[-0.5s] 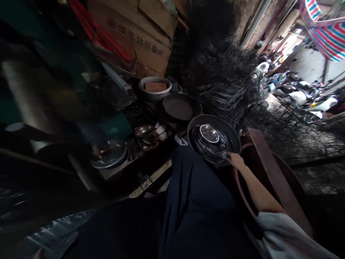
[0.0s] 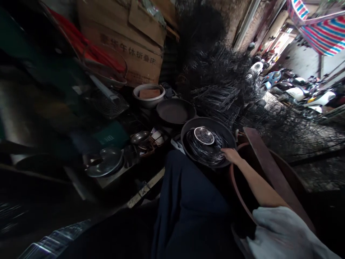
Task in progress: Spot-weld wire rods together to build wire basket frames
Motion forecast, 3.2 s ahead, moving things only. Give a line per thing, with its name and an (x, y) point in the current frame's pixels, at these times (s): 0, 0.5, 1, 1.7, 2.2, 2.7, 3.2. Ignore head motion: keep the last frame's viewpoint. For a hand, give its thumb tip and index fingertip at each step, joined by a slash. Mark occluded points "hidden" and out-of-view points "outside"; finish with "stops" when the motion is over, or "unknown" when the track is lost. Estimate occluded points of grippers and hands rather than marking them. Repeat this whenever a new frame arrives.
wire basket frame: hidden (45, 224) (58, 221) (67, 204) (69, 195) (74, 192) (76, 185)
U-shaped wire rod: hidden (201, 108) (115, 167) (113, 170) (113, 165) (110, 162) (110, 159)
right hand: (223, 153)/(220, 152) (219, 114)/(216, 117) (132, 140)/(149, 143) (123, 147)/(140, 147) (122, 143)/(136, 144) (118, 142)/(133, 142) (116, 140)/(131, 139)

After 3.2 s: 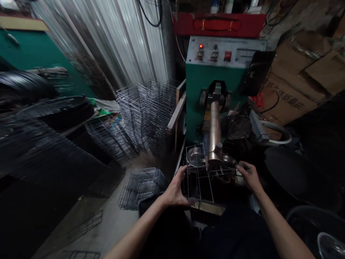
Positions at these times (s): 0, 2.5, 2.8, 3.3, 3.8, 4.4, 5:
wire basket frame: (199, 175) (199, 187) (193, 197) (195, 198) (198, 194) (201, 190) (200, 189)
U-shaped wire rod: (218, 173) (226, 191) (220, 193) (218, 181) (219, 178) (220, 175) (220, 174)
U-shaped wire rod: hidden hidden (302, 217) (220, 187) (220, 184) (221, 181) (221, 179)
left hand: (194, 203)/(190, 166) (195, 213)/(189, 181) (187, 227)/(184, 189) (188, 229)/(185, 187) (192, 225)/(187, 185) (193, 219)/(189, 180) (194, 217)/(189, 179)

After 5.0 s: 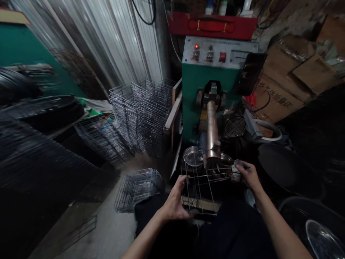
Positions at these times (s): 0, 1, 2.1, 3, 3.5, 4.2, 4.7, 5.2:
wire basket frame: (199, 187) (186, 225) (199, 189) (199, 185) (198, 179) (199, 175) (201, 212) outside
U-shaped wire rod: (218, 171) (220, 213) (217, 175) (221, 175) hidden hidden hidden hidden
left hand: (193, 214)/(188, 178) outside/(172, 201) (194, 218)/(188, 181) (196, 214)/(192, 182) (194, 208)/(188, 176) (196, 199)/(191, 172) (199, 236)/(186, 208) outside/(157, 245)

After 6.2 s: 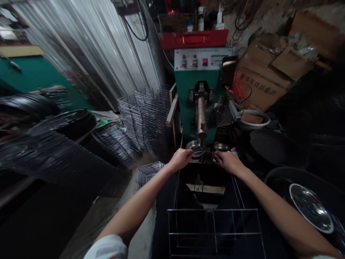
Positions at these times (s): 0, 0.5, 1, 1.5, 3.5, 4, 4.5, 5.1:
wire basket frame: (214, 227) (215, 220) (217, 219) (222, 224) hidden (188, 172) (184, 171) (180, 166)
short wire rod: hidden hidden hidden hidden hidden hidden (210, 157) (202, 152)

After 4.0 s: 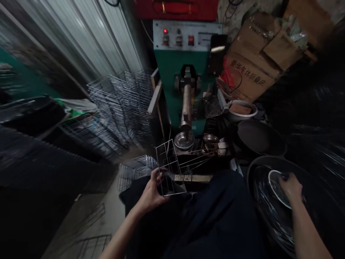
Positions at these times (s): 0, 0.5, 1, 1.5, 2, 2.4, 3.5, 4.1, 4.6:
wire basket frame: (172, 168) (167, 167) (163, 162) (164, 159) (163, 156) (163, 153) (154, 158) (149, 147) (149, 138)
short wire rod: hidden (195, 151) (187, 146) (187, 144) (190, 143) (190, 142) (194, 136) (195, 121) (196, 109)
short wire rod: hidden hidden hidden hidden hidden hidden hidden (192, 154) (190, 144)
left hand: (169, 193)/(163, 170) (164, 191)/(158, 168) (162, 185)/(156, 165) (163, 182)/(157, 162) (159, 180)/(154, 158) (159, 173)/(153, 153) (152, 192)/(138, 158) (146, 182)/(131, 145) (140, 164)/(121, 130)
right hand: (277, 175)/(279, 174) (198, 155)/(192, 154) (191, 149)/(184, 147) (190, 147)/(184, 145) (193, 143)/(191, 143) (191, 141)/(189, 140) unknown

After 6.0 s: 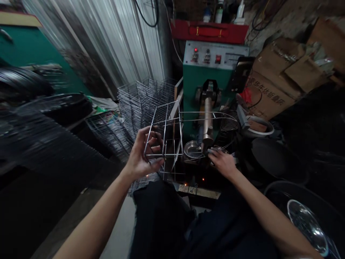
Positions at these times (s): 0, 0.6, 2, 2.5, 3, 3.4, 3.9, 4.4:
wire basket frame: hidden hidden (140, 176) (153, 178) (172, 181) (196, 184) (183, 175) (190, 166)
U-shaped wire rod: hidden hidden hidden hidden hidden (315, 189) (212, 173) (209, 165)
left hand: (165, 162)/(156, 129) (164, 153)/(156, 124) (150, 183)/(148, 170) unknown

